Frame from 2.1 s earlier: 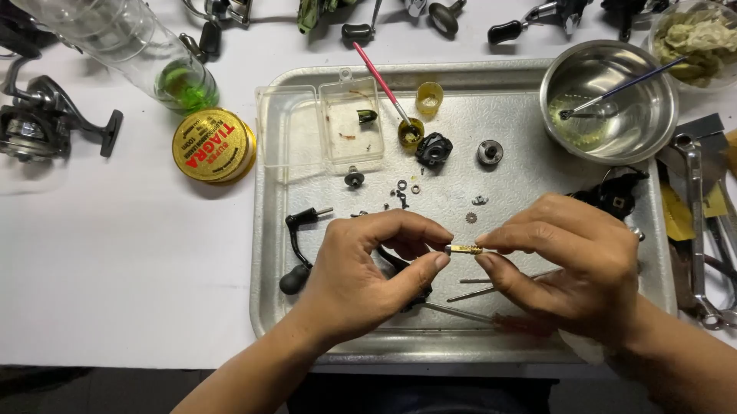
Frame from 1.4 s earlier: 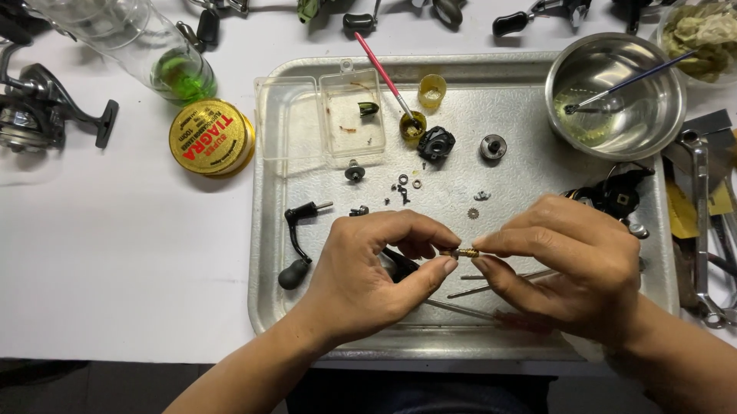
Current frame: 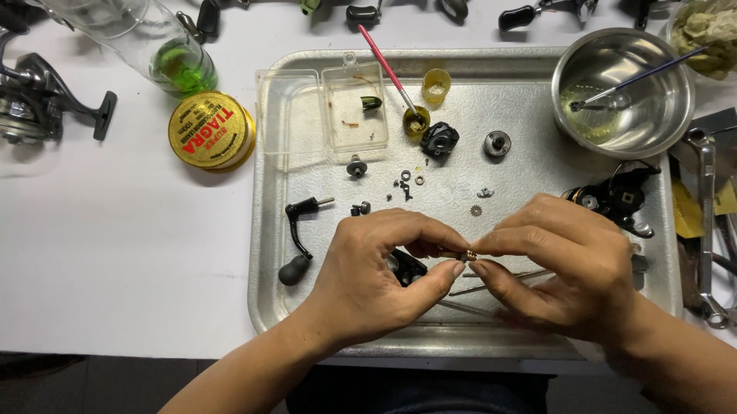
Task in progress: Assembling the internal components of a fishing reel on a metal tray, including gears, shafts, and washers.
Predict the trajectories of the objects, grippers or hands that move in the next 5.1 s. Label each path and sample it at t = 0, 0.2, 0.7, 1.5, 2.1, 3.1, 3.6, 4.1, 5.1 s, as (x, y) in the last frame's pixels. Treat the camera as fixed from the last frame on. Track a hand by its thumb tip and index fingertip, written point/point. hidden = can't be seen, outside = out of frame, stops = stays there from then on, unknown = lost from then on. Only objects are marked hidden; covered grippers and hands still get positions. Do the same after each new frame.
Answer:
brass pinion gear shaft: (463, 255) (462, 255) (458, 254) (519, 194) (488, 224) (476, 245) (467, 249) (481, 285) hidden
small steel ball bearing: (463, 256) (463, 257) (465, 257) (525, 196) (494, 224) (482, 245) (469, 249) hidden hidden
left hand: (460, 263)/(465, 251) (457, 264)/(464, 251) (468, 281)/(468, 248) (332, 241)/(346, 216) (375, 228)/(390, 211) (463, 251)/(455, 243) (460, 252)/(457, 245) (472, 282)/(475, 264) (471, 245)/(455, 242)
right hand: (472, 260)/(478, 247) (473, 258)/(474, 245) (478, 256)/(479, 249) (541, 201)/(540, 201) (502, 223)/(504, 217) (492, 249)/(489, 239) (496, 242)/(491, 229) (490, 276)/(477, 270) (477, 251)/(474, 250)

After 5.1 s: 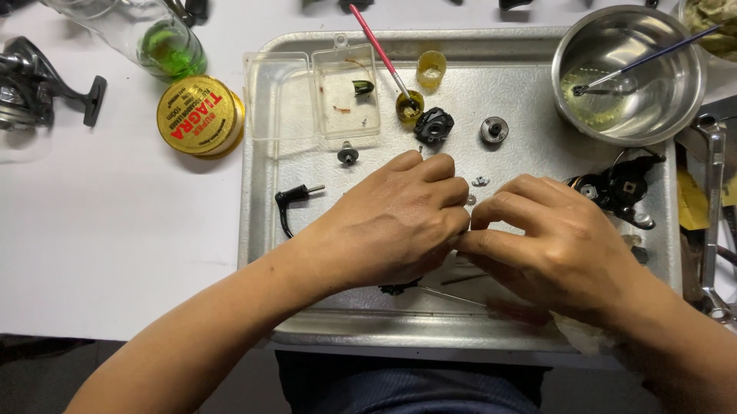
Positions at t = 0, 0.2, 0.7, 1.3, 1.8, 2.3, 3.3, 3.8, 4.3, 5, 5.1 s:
brass pinion gear shaft: hidden hidden hidden (454, 249) (465, 239) (503, 210) (477, 257) (454, 251) (451, 252) (449, 253) (442, 253)
small steel ball bearing: hidden hidden hidden hidden (465, 239) (500, 210) (474, 257) (450, 250) (443, 250) (442, 252) (436, 251)
black reel body with foot: (397, 287) (397, 287) (397, 287) (397, 287) (403, 239) (416, 228) (419, 250) (409, 252) (403, 255) (403, 249) (400, 248)
left hand: (459, 232)/(444, 229) (471, 238)/(448, 231) (460, 244)/(443, 235) (399, 238)/(397, 244) (367, 235)/(391, 220) (431, 253)/(437, 203) (450, 288)/(446, 245) (449, 295)/(445, 249) (446, 294)/(454, 249) (446, 277)/(461, 253) (439, 270)/(458, 248)
right hand: (463, 238)/(461, 238) (460, 237)/(458, 242) (455, 243)/(451, 240) (467, 244)/(462, 240) (474, 237)/(478, 230) (508, 209)/(524, 205) (503, 253)/(510, 251) (471, 249)/(480, 245) (463, 252)/(469, 247) (461, 256)/(467, 252) (459, 256)/(459, 253)

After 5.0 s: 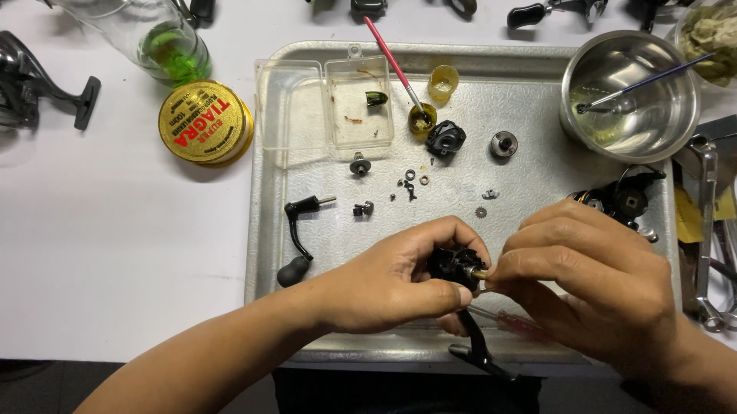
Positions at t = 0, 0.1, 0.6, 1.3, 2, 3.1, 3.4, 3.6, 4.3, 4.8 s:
brass pinion gear shaft: (480, 274) (474, 274) (461, 278) (457, 276) (496, 250) (499, 248) (503, 255) stops
small steel ball bearing: (473, 273) (467, 272) (456, 275) hidden hidden hidden hidden hidden hidden hidden
black reel body with foot: (456, 276) (451, 274) (448, 274) (448, 268) (478, 279) (487, 273) (488, 275) (489, 276) (487, 283) (492, 268)
left hand: (473, 297)/(484, 271) (465, 289)/(481, 266) (452, 287)/(467, 267) (453, 277)/(467, 257) (450, 253)/(492, 230) (479, 285)/(481, 252) (481, 290)/(486, 259) (479, 291)/(486, 263) (477, 295)/(487, 274) (475, 283)/(482, 235)
right hand: (493, 277)/(499, 272) (494, 277)/(491, 273) (496, 297)/(471, 279) (493, 297)/(469, 274) (507, 251)/(507, 240) (498, 286)/(512, 261) (505, 284)/(514, 268) (504, 287)/(513, 268) (505, 293)/(513, 275) (508, 282)/(530, 265)

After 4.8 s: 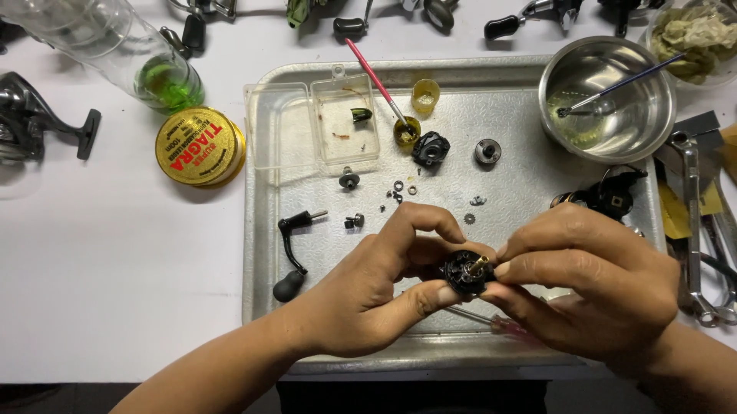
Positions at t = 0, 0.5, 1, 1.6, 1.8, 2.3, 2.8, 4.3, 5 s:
brass pinion gear shaft: (477, 266) (460, 262) (453, 256) (452, 260) (446, 236) (320, 150) (370, 275) (436, 279) (450, 280)
black reel body with foot: (469, 274) (455, 260) (459, 254) (456, 257) (449, 243) (328, 186) (364, 287) (421, 288) (430, 289)
tiny dark screw: (389, 194) (389, 194) (389, 194) (389, 194) (389, 194) (389, 194) (389, 194) (452, 296) (450, 294)
left hand: (453, 289)/(456, 243) (454, 286)/(452, 243) (442, 275)/(452, 233) (440, 276)/(458, 236) (439, 257)/(441, 221) (303, 178)/(316, 146) (361, 295)/(366, 255) (439, 306)/(413, 271) (451, 308)/(420, 283)
right hand: (485, 287)/(505, 269) (476, 296)/(496, 278) (513, 289)/(520, 256) (564, 289)/(524, 257) (599, 271)/(543, 239) (633, 203)/(618, 203) (447, 210)/(446, 202) (456, 294)/(465, 289) (456, 296)/(459, 289)

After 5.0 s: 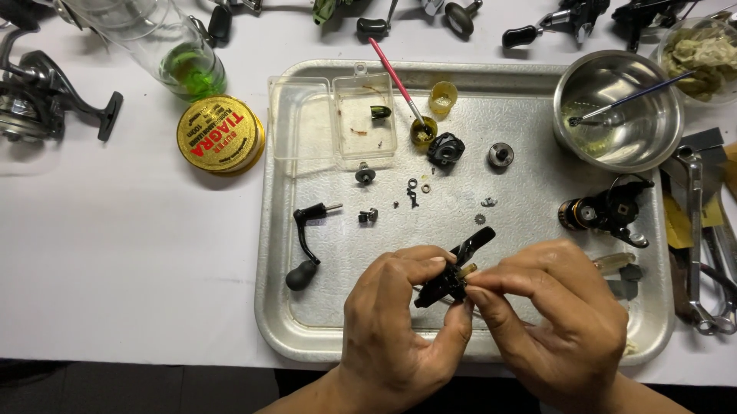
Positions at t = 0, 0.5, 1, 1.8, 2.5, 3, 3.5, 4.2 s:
brass pinion gear shaft: (466, 270) (471, 271) (468, 270) (386, 246) (392, 255) (416, 263) (423, 266) (425, 273)
black reel body with foot: (447, 278) (448, 282) (447, 281) (380, 256) (379, 262) (398, 269) (401, 271) (404, 276)
long thin red-handled screwdriver: hidden hidden hidden (539, 281) (549, 279) (555, 275) (605, 260) (562, 263)
left hand: (466, 298)/(438, 271) (467, 295)/(444, 273) (460, 296)/(441, 272) (388, 271)/(372, 239) (385, 271)/(381, 235) (404, 279)/(404, 240) (409, 280)/(414, 246) (411, 285)/(419, 252)
right hand: (472, 285)/(474, 280) (475, 282)/(486, 284) (475, 281)/(481, 283) (562, 284)/(561, 277) (582, 283)/(579, 272) (591, 268)/(593, 260) (680, 263)/(666, 260) (649, 258)/(647, 253)

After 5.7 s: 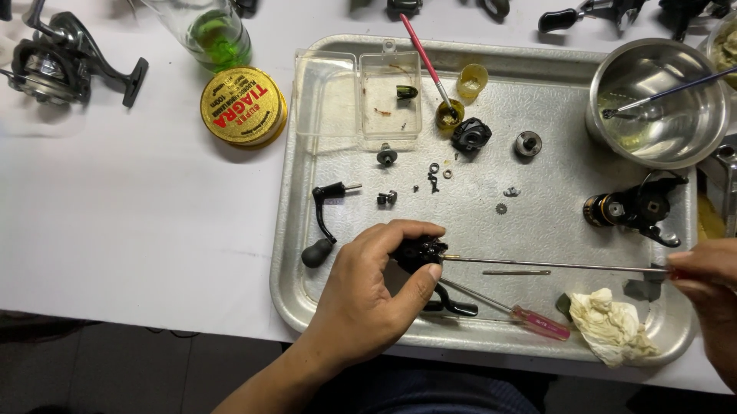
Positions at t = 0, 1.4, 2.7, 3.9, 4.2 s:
brass pinion gear shaft: (450, 256) (454, 260) (458, 262) (452, 256) (464, 265)
long thin red-handled screwdriver: (582, 267) (576, 265) (573, 263) (566, 258) (567, 254)
left hand: (436, 267)/(442, 234) (441, 271)/(446, 235) (443, 273)/(451, 235) (443, 268)/(447, 233) (452, 275)/(457, 240)
right hand: (684, 275)/(679, 260) (646, 290)/(629, 282) (659, 264)/(636, 268) (638, 273)/(620, 264) (626, 252)/(617, 229)

